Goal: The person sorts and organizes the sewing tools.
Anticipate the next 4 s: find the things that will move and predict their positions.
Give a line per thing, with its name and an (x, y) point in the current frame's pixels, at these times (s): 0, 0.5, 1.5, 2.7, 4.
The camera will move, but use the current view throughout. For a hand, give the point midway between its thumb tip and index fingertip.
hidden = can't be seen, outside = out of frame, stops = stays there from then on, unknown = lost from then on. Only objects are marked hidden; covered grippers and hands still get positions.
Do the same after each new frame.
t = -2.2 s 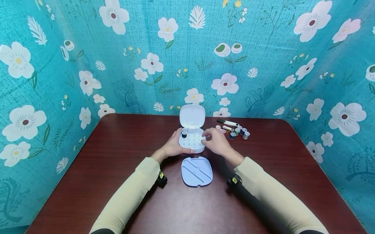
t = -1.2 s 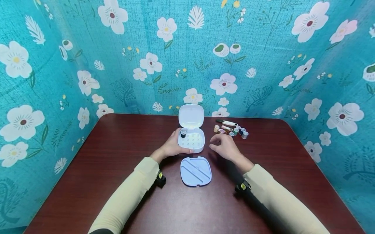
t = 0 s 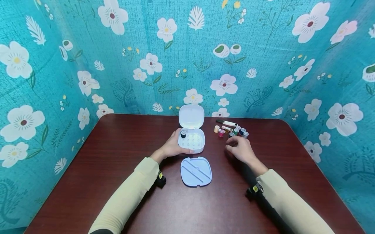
dark green thread spool: (231, 135) (231, 135) (231, 136) (229, 135) (219, 133)
right hand: (230, 144) (236, 141) (237, 135) (232, 135) (223, 133)

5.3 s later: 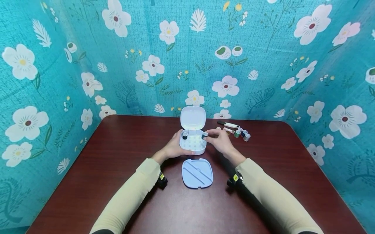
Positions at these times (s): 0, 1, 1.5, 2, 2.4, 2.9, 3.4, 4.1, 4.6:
dark green thread spool: (204, 136) (196, 132) (193, 132) (191, 134) stops
right hand: (208, 136) (199, 132) (196, 132) (194, 133) (194, 134) (194, 134) (193, 135) (193, 135) (194, 138)

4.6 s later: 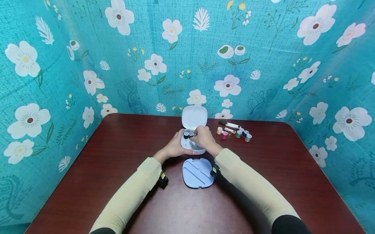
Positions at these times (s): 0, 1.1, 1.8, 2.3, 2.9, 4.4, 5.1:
right hand: (195, 137) (207, 138) (219, 139) (227, 138) (232, 136) (226, 134) (224, 133)

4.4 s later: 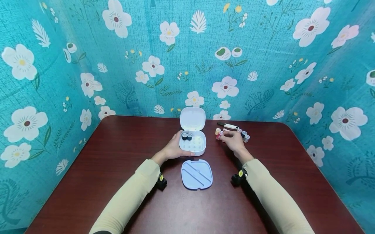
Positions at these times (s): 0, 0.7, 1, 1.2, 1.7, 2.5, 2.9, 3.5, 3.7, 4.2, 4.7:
pink thread spool: (220, 135) (217, 135) (215, 135) (213, 135) (209, 136) (202, 136) (200, 133) (197, 134) (196, 135) stops
right hand: (224, 135) (222, 134) (219, 135) (217, 135) (213, 136) (205, 136) (203, 134) (199, 134) (198, 135) stops

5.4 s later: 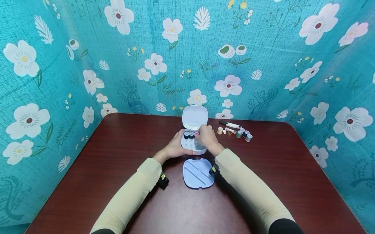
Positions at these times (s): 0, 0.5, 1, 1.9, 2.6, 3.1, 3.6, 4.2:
right hand: (199, 137) (200, 138) (201, 139) (215, 144) (234, 143) (251, 142) (257, 139) (254, 137)

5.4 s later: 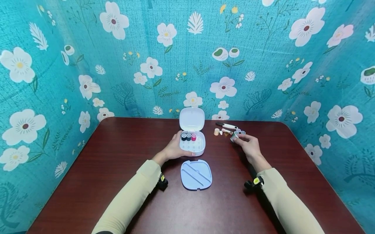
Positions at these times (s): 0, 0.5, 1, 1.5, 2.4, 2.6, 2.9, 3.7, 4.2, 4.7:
gray thread spool: (234, 138) (228, 136) (220, 133) (211, 133) (203, 133) (202, 133) (201, 134) (199, 135) stops
right hand: (238, 137) (232, 134) (224, 132) (215, 132) (206, 132) (205, 132) (204, 132) (202, 135) stops

